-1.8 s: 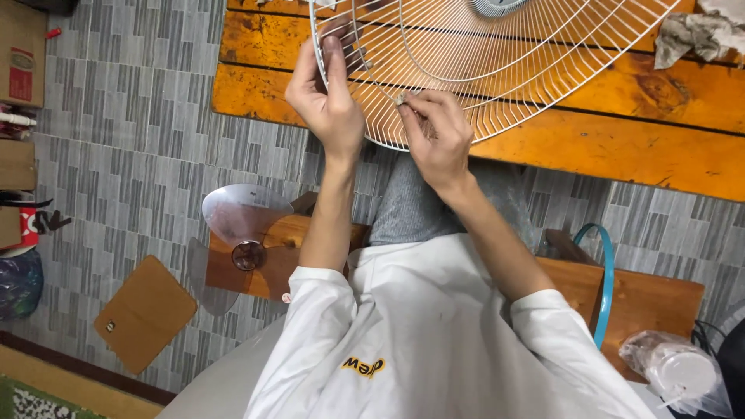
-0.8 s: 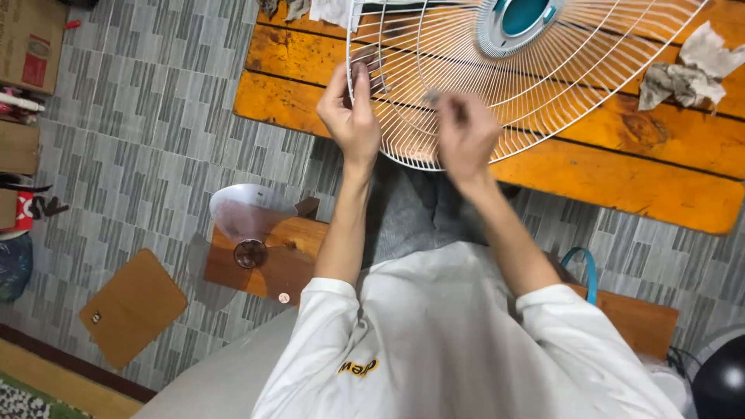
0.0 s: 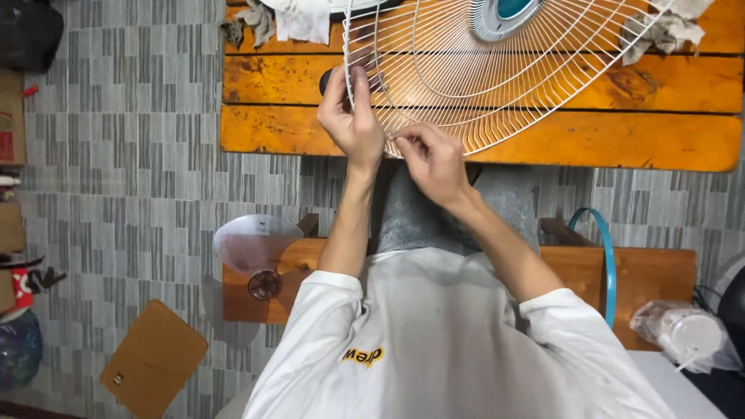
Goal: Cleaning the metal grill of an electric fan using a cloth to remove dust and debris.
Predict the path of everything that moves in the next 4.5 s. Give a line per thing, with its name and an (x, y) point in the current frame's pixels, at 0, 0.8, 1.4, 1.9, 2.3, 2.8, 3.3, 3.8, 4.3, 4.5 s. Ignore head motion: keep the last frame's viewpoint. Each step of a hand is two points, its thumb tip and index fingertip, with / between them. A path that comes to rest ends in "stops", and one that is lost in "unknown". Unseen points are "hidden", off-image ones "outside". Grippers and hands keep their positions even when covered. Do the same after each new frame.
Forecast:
white wire fan grill: (487, 52) (496, 58) (494, 57) (497, 54) (520, 45) (531, 44) (530, 42) (526, 44) (524, 46) (521, 46)
small dirty cleaning cloth: (393, 137) (427, 98) (449, 87) (426, 81) (408, 106) (440, 61) (430, 76) (423, 88) (436, 77) (413, 100)
left hand: (358, 71)/(372, 72) (363, 81)/(372, 69) (364, 80)/(372, 68) (366, 76)/(370, 57) (379, 72)/(386, 60) (391, 77)/(394, 62) (391, 75)/(394, 61) (391, 79)/(392, 67) stops
right hand: (399, 140)/(399, 137) (431, 100)/(429, 97) (459, 93)/(455, 91) (429, 87)/(432, 79) (416, 111)/(414, 105) (444, 70)/(446, 66) (436, 80)/(439, 75) (424, 90)/(427, 90) (441, 80)/(444, 79) (419, 110)/(420, 105)

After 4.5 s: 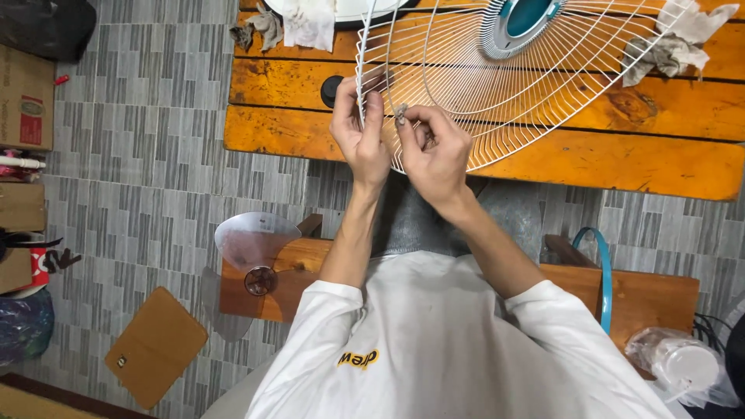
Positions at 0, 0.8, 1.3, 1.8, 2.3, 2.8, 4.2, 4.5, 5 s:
small dirty cleaning cloth: (400, 112) (403, 110) (420, 104) (405, 114) (399, 106) (416, 82) (425, 79) (418, 86) (430, 78)
right hand: (406, 122)/(407, 118) (408, 116)/(409, 115) (428, 108)/(421, 109) (412, 117)/(411, 117) (405, 109)/(404, 106) (424, 86)/(423, 82) (433, 79)/(435, 76) (419, 85)/(419, 84) (441, 78)/(440, 80)

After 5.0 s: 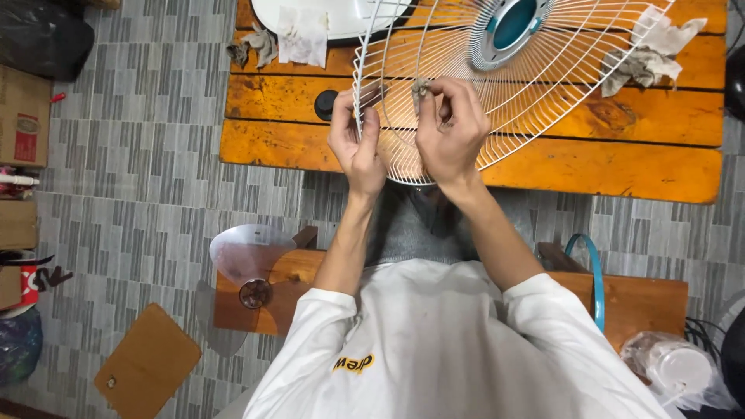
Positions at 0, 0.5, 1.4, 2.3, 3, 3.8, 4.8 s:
small dirty cleaning cloth: (419, 90) (414, 87) (419, 85) (413, 91) (391, 98) (410, 65) (411, 60)
right hand: (429, 89)/(428, 91) (422, 86)/(419, 89) (428, 85)/(428, 85) (418, 87)/(415, 92) (396, 103)/(392, 102) (418, 66)/(420, 67) (413, 62)/(414, 59)

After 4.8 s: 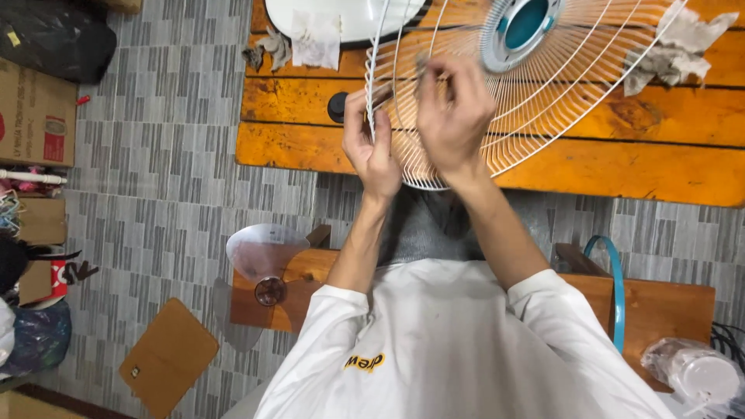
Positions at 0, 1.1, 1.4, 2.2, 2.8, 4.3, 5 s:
white wire fan grill: (505, 77) (512, 72) (502, 70) (500, 71) (514, 69) stops
small dirty cleaning cloth: (423, 65) (433, 68) (415, 73) (425, 71) (409, 101) (426, 68) (416, 64)
right hand: (424, 67)/(426, 63) (438, 68)/(437, 68) (419, 80)/(417, 78) (428, 78)/(426, 72) (411, 106)/(408, 108) (430, 70)/(429, 70) (416, 82)/(419, 67)

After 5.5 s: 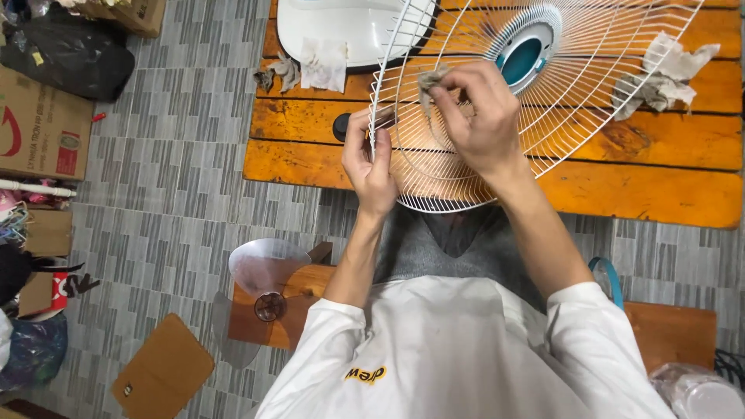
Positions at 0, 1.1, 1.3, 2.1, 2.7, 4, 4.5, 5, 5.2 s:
white wire fan grill: (512, 90) (505, 90) (512, 85) (518, 85) (508, 82) (499, 77) (517, 77) (514, 79) (504, 77)
small dirty cleaning cloth: (431, 83) (425, 78) (407, 81) (411, 96) (398, 87) (435, 68) (400, 74) (399, 69) (432, 60)
left hand: (382, 128)/(389, 115) (381, 136)/(385, 120) (381, 131)/(388, 115) (385, 134)/(389, 116) (374, 130)/(378, 112) (366, 133)/(371, 116) (366, 132)/(375, 116) (365, 132)/(374, 115) (362, 132)/(368, 117)
right hand: (435, 86)/(444, 82) (429, 78)/(435, 68) (407, 78)/(412, 72) (415, 86)/(421, 84) (399, 82)/(403, 81) (444, 64)/(446, 52) (405, 63)/(412, 55) (402, 65)/(410, 51) (438, 57)/(441, 52)

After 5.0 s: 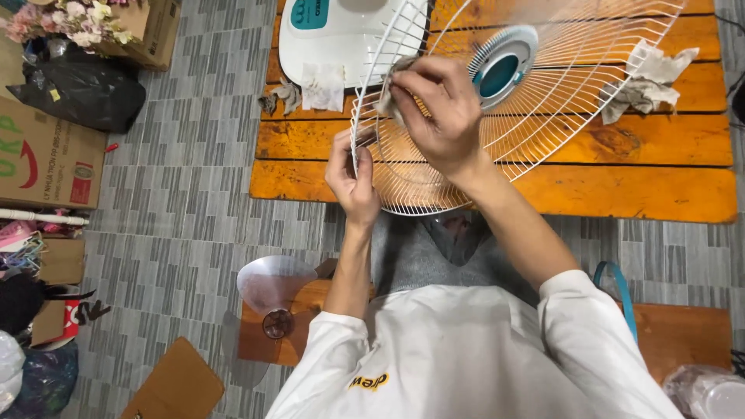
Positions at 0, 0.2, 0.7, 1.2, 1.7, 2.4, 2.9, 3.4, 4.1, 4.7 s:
white wire fan grill: (496, 93) (487, 91) (484, 86) (486, 84) (481, 85) (480, 82) (469, 74) (463, 82) (451, 78) (496, 58)
small dirty cleaning cloth: (391, 88) (421, 80) (390, 92) (408, 86) (421, 75) (400, 73) (414, 59) (392, 63) (373, 34) (438, 24)
left hand: (362, 146)/(370, 131) (359, 147)/(365, 133) (360, 146)/(366, 130) (358, 146)/(365, 133) (356, 146)/(362, 132) (349, 136)/(357, 123) (341, 125)/(343, 111) (340, 135)/(347, 128) (349, 128)/(340, 116) (373, 103)/(359, 82)
right hand: (393, 85)/(400, 72) (427, 77)/(429, 72) (389, 96)/(390, 93) (408, 91)/(408, 90) (419, 80)/(425, 73) (401, 72)/(403, 67) (418, 64)/(417, 60) (393, 65)/(393, 62) (372, 48)/(378, 41) (435, 29)/(439, 25)

